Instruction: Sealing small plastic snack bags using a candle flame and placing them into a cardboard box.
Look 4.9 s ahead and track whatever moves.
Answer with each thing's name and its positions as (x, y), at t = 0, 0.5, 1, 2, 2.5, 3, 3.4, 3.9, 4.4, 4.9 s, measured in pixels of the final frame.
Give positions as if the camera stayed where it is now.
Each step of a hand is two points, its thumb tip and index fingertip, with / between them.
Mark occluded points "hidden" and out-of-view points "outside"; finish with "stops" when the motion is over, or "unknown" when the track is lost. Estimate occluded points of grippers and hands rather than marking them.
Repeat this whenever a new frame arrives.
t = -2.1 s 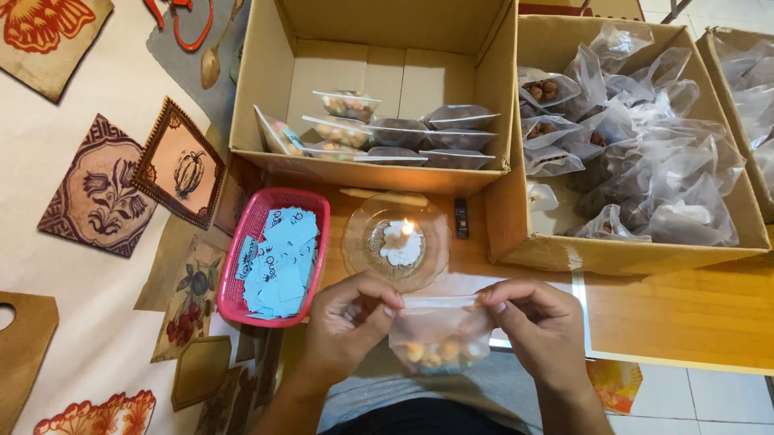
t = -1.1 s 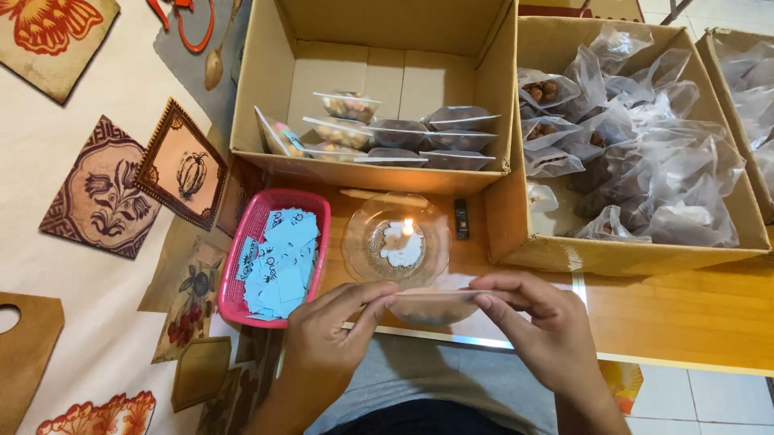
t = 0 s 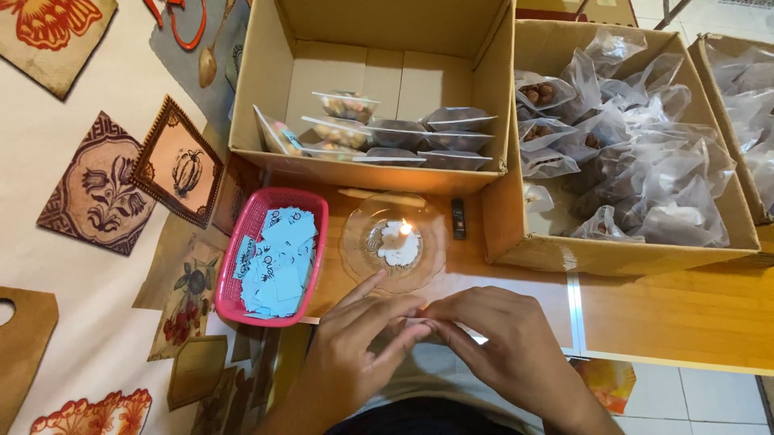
clear bag of colorful snacks with blue label: (423, 326) (432, 322) (438, 309) (446, 318) (428, 309) (443, 318) (416, 320) (429, 312) (446, 328) (441, 332)
left hand: (431, 330)/(420, 307) (424, 314)/(425, 308) (400, 304)/(406, 296) (406, 329)/(407, 309) (385, 296)/(394, 289) (421, 315)/(421, 320) (420, 322)/(418, 290) (397, 307)/(402, 298) (406, 318)/(410, 314) (387, 323)/(405, 335)
right hand: (426, 329)/(424, 319) (440, 319)/(436, 311) (485, 300)/(482, 296) (498, 307)/(486, 311) (478, 308)/(474, 299) (452, 339)/(453, 282) (425, 317)/(418, 308) (475, 300)/(472, 295) (501, 311)/(494, 304) (502, 325)/(496, 328)

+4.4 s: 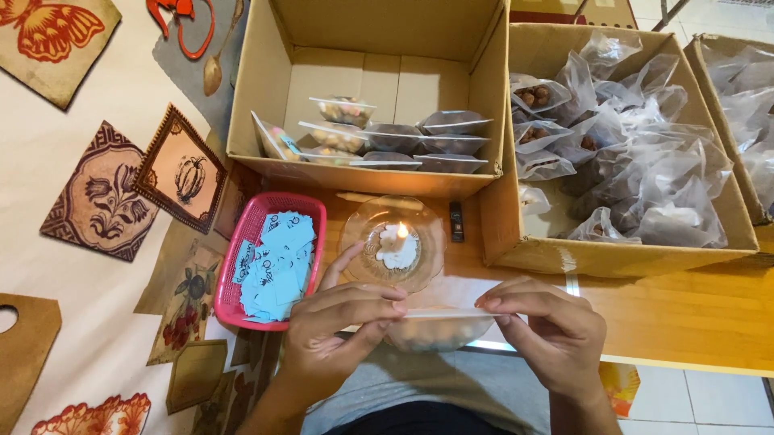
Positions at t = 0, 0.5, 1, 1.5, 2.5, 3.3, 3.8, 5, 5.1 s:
clear bag of colorful snacks with blue label: (440, 330) (435, 334) (436, 317) (432, 298) (416, 323) (438, 323) (440, 316) (428, 304) (421, 308)
left hand: (400, 320)/(404, 316) (382, 325)/(399, 337) (402, 324)/(402, 320) (389, 305)/(395, 301) (413, 320)/(411, 316) (392, 317)/(405, 313) (379, 317)/(404, 332) (407, 314)/(407, 316) (407, 314)/(407, 317)
right hand: (496, 313)/(489, 306) (496, 327)/(491, 330) (490, 321)/(478, 319) (482, 298)/(478, 301) (426, 316)/(427, 313) (497, 315)/(490, 314) (499, 310)/(485, 317) (446, 330)/(447, 289) (425, 332)/(425, 297)

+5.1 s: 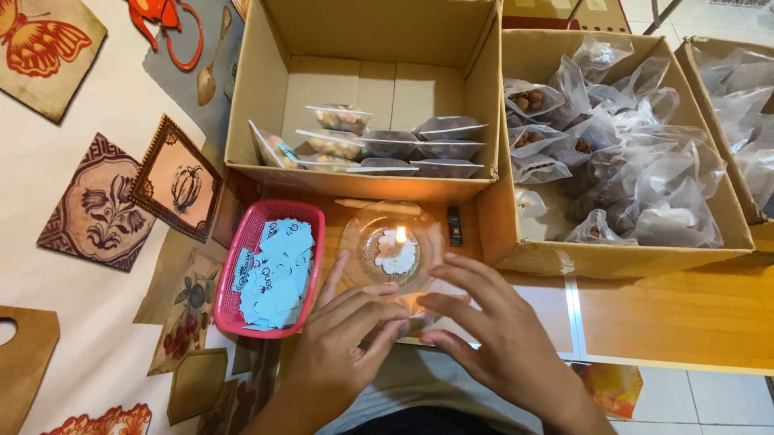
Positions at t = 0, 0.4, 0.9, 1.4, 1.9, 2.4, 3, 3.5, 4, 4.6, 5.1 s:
clear bag of colorful snacks with blue label: (418, 313) (412, 317) (423, 322) (436, 327) (435, 325) (419, 319) (427, 316) (418, 323) (419, 324) (423, 319) (422, 316)
left hand: (404, 319)/(405, 322) (406, 319)/(404, 320) (383, 308)/(398, 311) (394, 334)/(405, 333) (402, 332)/(402, 322) (393, 315)/(394, 313) (399, 320)/(400, 312) (407, 321)/(405, 319) (395, 320)/(402, 315) (398, 309)/(398, 308) (393, 304)/(393, 313)
right hand: (423, 338)/(423, 302) (416, 320)/(421, 306) (468, 309)/(469, 307) (488, 321)/(476, 329) (488, 313)/(473, 321) (460, 320)/(456, 313) (467, 313)/(468, 310) (427, 321)/(429, 310) (446, 318)/(453, 314) (448, 275)/(449, 284) (441, 271)/(439, 273)

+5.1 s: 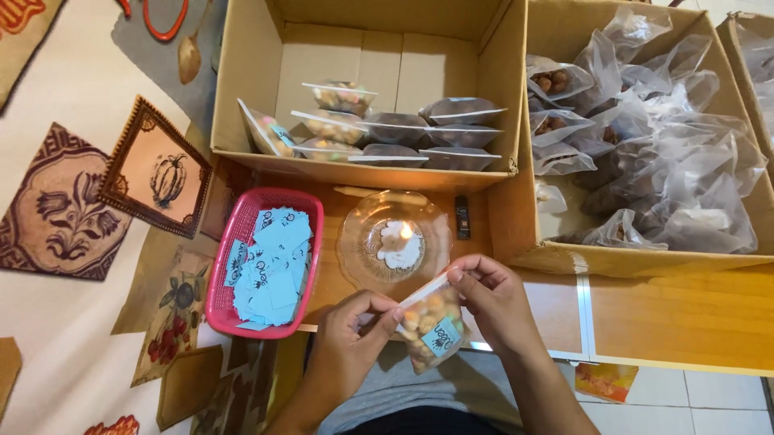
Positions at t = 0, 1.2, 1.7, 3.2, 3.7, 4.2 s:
clear bag of colorful snacks with blue label: (432, 324) (440, 268) (437, 258) (420, 283) (428, 298) (427, 311)
left hand: (402, 313)/(401, 322) (398, 261)/(398, 282) (389, 251)/(392, 268) (377, 277)/(370, 302) (385, 299)/(383, 312) (418, 299)/(415, 302)
right hand: (453, 273)/(450, 275) (440, 219)/(436, 227) (443, 209)/(436, 209) (423, 235)/(416, 237) (432, 247)/(430, 256) (444, 285)/(440, 279)

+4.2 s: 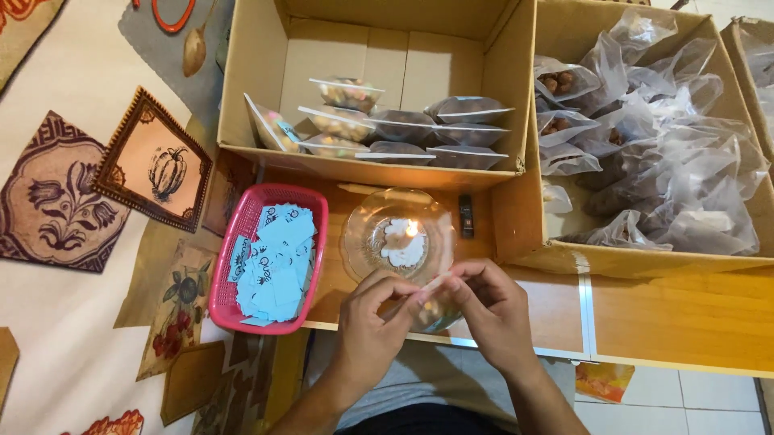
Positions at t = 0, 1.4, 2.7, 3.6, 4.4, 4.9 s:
clear bag of colorful snacks with blue label: (433, 308) (437, 315) (399, 296) (392, 271) (405, 277) (412, 281)
left hand: (425, 296)/(422, 299) (413, 315)/(416, 310) (380, 254)/(383, 253) (372, 218)/(377, 220) (391, 224)/(393, 228) (399, 228)/(401, 232)
right hand: (450, 282)/(446, 277) (481, 303)/(480, 302) (432, 261)/(433, 267) (436, 245)/(433, 253) (452, 256)/(450, 261) (458, 262)/(456, 268)

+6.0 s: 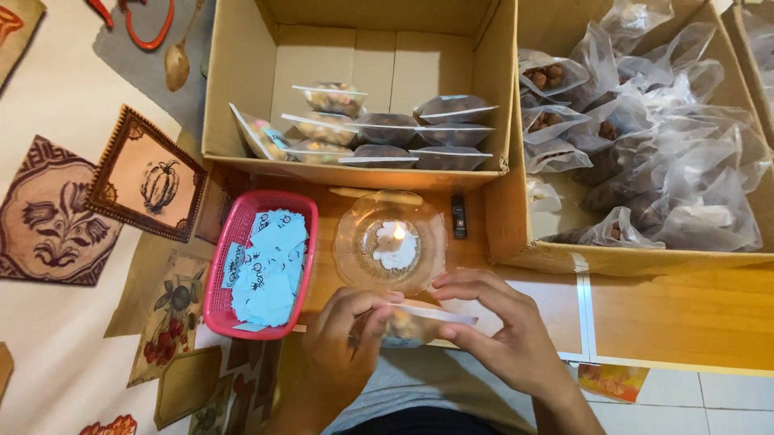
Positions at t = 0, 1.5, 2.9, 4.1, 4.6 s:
clear bag of colorful snacks with blue label: (411, 325) (419, 343) (387, 304) (384, 276) (392, 289)
left hand: (384, 308)/(391, 303) (383, 329)/(380, 332) (368, 261)/(372, 262) (372, 225)/(376, 228) (384, 235)/(388, 239)
right hand: (438, 328)/(434, 298) (465, 330)/(468, 328) (413, 270)/(414, 262) (417, 254)/(413, 261) (430, 266)/(423, 274)

